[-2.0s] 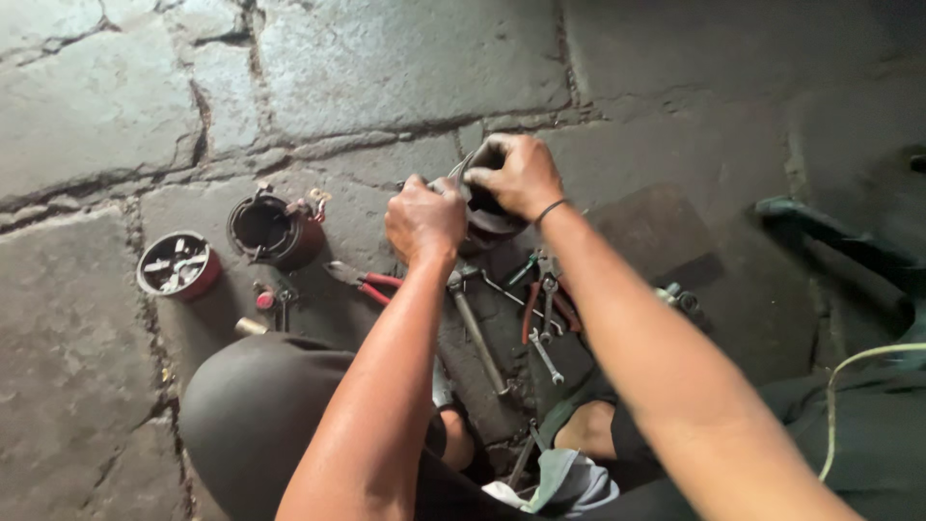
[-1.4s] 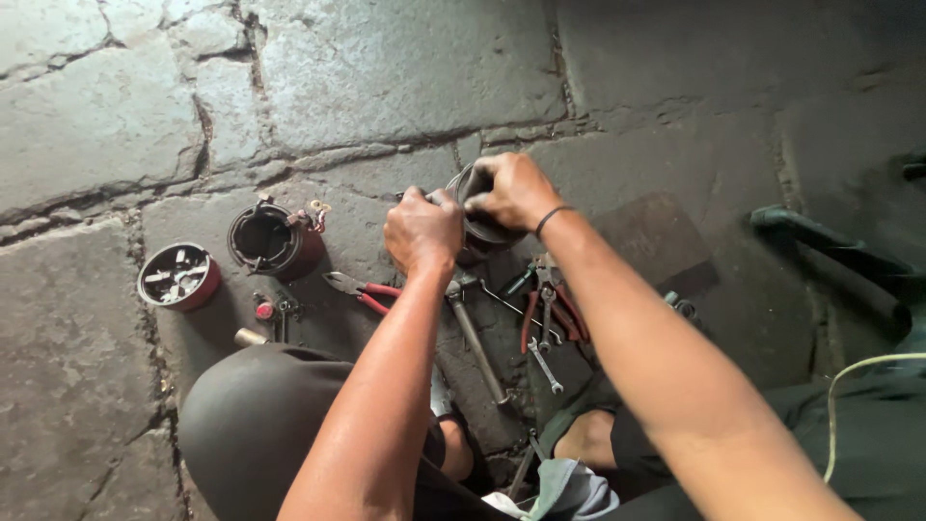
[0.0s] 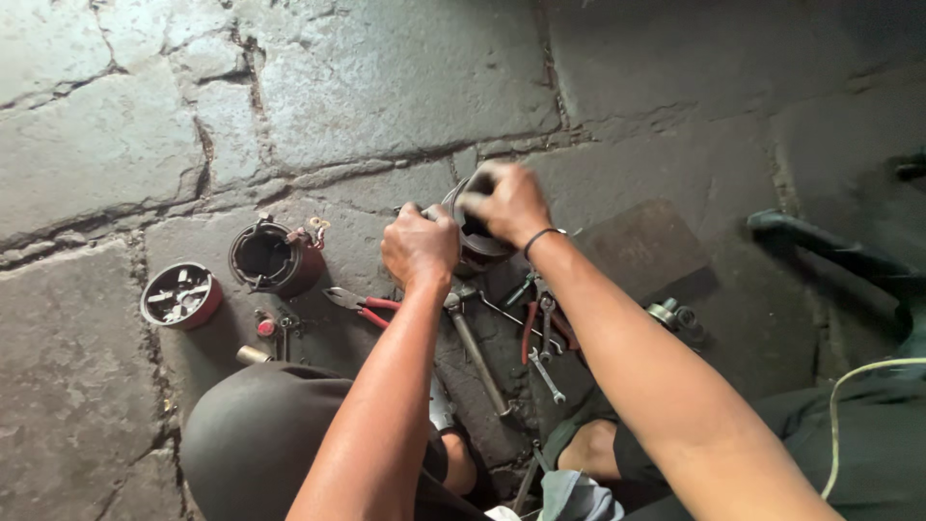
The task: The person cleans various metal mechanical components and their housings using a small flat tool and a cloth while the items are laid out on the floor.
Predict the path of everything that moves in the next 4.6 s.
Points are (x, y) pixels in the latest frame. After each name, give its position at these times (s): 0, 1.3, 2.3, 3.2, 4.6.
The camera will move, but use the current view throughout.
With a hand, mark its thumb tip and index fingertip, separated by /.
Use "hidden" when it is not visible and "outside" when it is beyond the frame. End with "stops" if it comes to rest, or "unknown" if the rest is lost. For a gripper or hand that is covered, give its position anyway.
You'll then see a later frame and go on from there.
small dark abrasive cloth: (476, 188) (486, 184) (520, 185) hidden (480, 192)
right hand: (460, 200)/(473, 189) (468, 187)/(481, 183) (496, 196)/(507, 188) (501, 234)/(458, 197) (467, 207)/(472, 198)

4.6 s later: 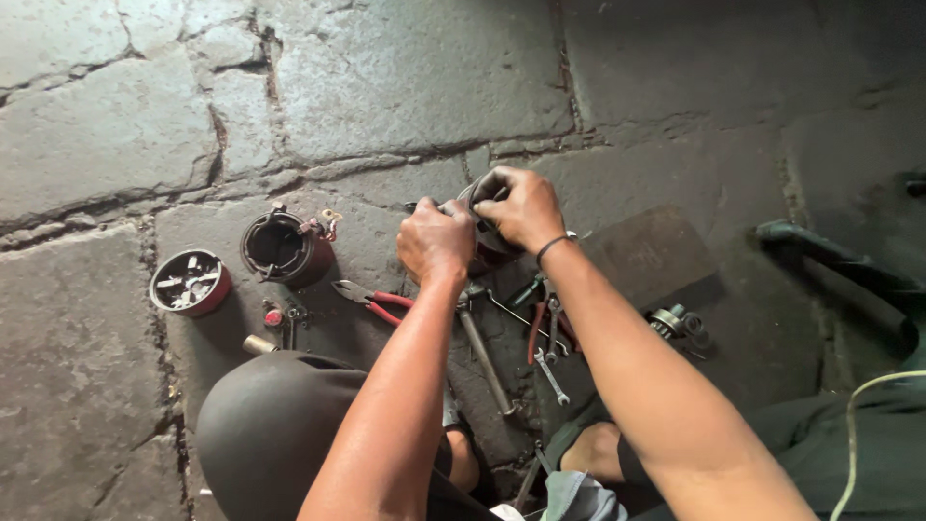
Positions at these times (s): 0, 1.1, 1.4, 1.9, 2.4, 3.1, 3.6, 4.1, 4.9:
round grey metal motor housing: (488, 217) (497, 219) (495, 204) (484, 213) (476, 213) (494, 244) (494, 236) (491, 237) (486, 229)
small dark abrasive cloth: (492, 190) (507, 171) (543, 170) (528, 206) (524, 194) (534, 217) (516, 202) (499, 209) (481, 232)
left hand: (451, 202)/(437, 216) (448, 204)/(437, 216) (438, 204)/(433, 217) (438, 248)/(436, 257) (453, 260)/(462, 269) (441, 227)/(461, 259) (451, 216)/(479, 220) (449, 219)/(475, 229) (450, 217)/(472, 226)
right hand: (479, 205)/(483, 196) (490, 176)/(506, 173) (526, 178)/(543, 173) (511, 225)/(530, 188) (509, 198)/(515, 187) (523, 225)/(532, 210) (505, 197)/(517, 193) (487, 210)/(492, 193) (476, 225)/(468, 211)

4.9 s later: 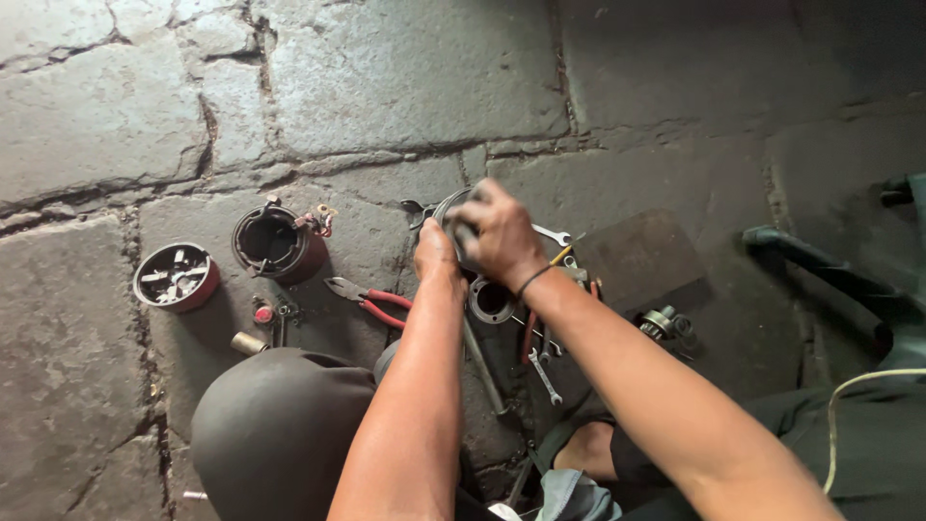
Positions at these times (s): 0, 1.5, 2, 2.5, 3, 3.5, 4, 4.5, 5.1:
small dark abrasive cloth: (463, 232) (457, 236) (453, 227) (452, 230) (460, 229) (469, 211) (473, 203) (458, 215) (458, 216)

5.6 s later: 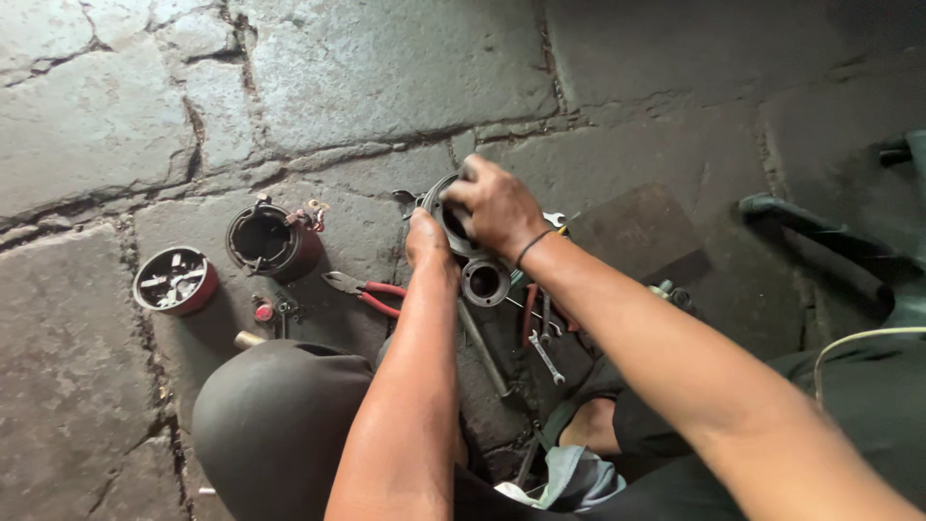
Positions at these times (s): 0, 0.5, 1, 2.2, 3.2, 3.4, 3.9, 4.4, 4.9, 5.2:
small dark abrasive cloth: (454, 203) (452, 217) (450, 210) (459, 175) (462, 194) (467, 185) (460, 196) (448, 207) (457, 212) (496, 198)
left hand: (423, 207)/(447, 212) (418, 208)/(443, 213) (415, 212)/(435, 244) (426, 225)/(440, 241) (424, 229)/(436, 246) (422, 232)/(435, 247) (424, 233)/(432, 252) (426, 230)/(438, 247) (421, 232)/(435, 251) (421, 219)/(436, 252)
right hand: (456, 208)/(447, 197) (452, 223)/(446, 212) (453, 210)/(443, 203) (451, 175)/(461, 169) (454, 196)/(452, 180) (463, 197)/(457, 182) (459, 202)/(446, 186) (454, 223)/(440, 212) (467, 218)/(456, 213) (483, 195)/(484, 188)

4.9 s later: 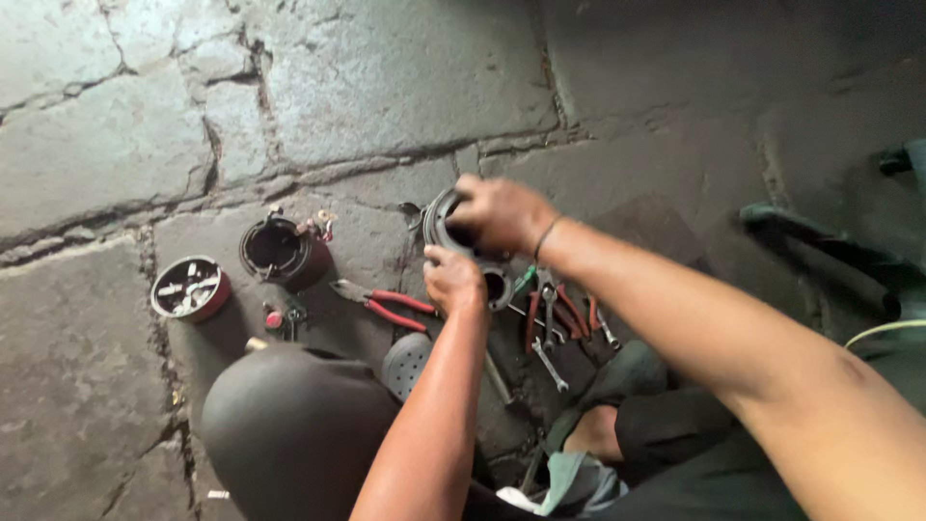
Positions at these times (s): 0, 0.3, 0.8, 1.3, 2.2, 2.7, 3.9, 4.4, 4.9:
small dark abrasive cloth: (460, 224) (498, 211) (574, 194) (522, 208) (469, 200) (470, 198) hidden hidden hidden
left hand: (425, 244)/(438, 262) (425, 232)/(439, 263) (503, 232)/(513, 247) (479, 234)/(415, 252) (469, 241)/(416, 242) stops
right hand: (469, 230)/(459, 225) (484, 208)/(486, 201) (564, 192)/(569, 198) (514, 213)/(513, 202) (475, 207)/(465, 197) (467, 205)/(471, 195) (548, 282)/(552, 268) (554, 291)/(562, 275) (553, 287)/(565, 278)

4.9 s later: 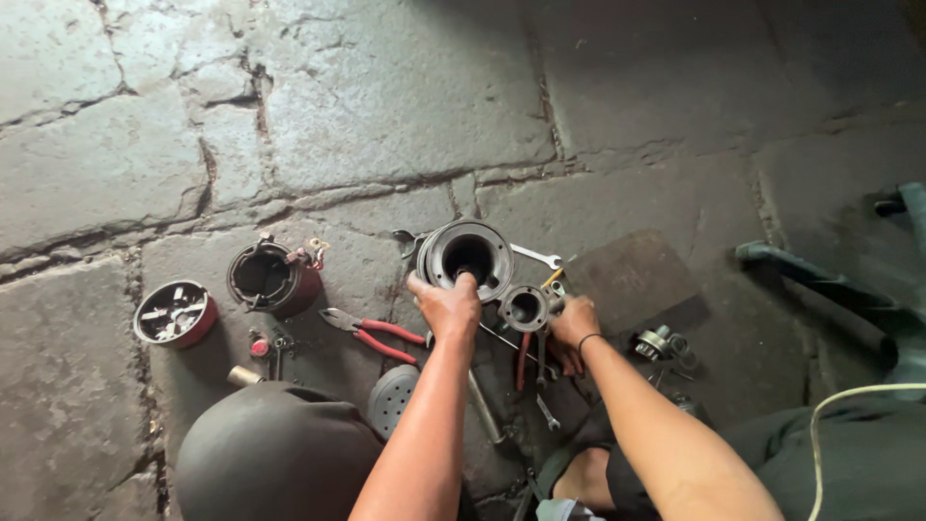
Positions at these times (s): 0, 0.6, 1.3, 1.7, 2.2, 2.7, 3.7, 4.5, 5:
round grey metal motor housing: (466, 260) (464, 262) (467, 257) (452, 252) (451, 254) (448, 253) stops
flat tan scraping tool: hidden hidden (553, 183) (482, 207) (488, 198) (479, 202) (453, 217) (448, 229) (437, 234)
left hand: (464, 276)/(409, 273) (463, 275)/(410, 271) (465, 274)/(410, 270) (468, 269)/(410, 268) (469, 269)/(411, 269) (468, 266)/(409, 271) (464, 264)/(405, 267) (470, 256)/(409, 265) (448, 256)/(411, 264)
right hand: (545, 316)/(557, 307) (548, 323)/(550, 315) (540, 192)/(588, 158) (465, 214)/(481, 209) (463, 216)/(482, 223) (456, 219)/(473, 223) (445, 229)/(463, 231) (443, 234)/(455, 230) (436, 248)/(442, 238)

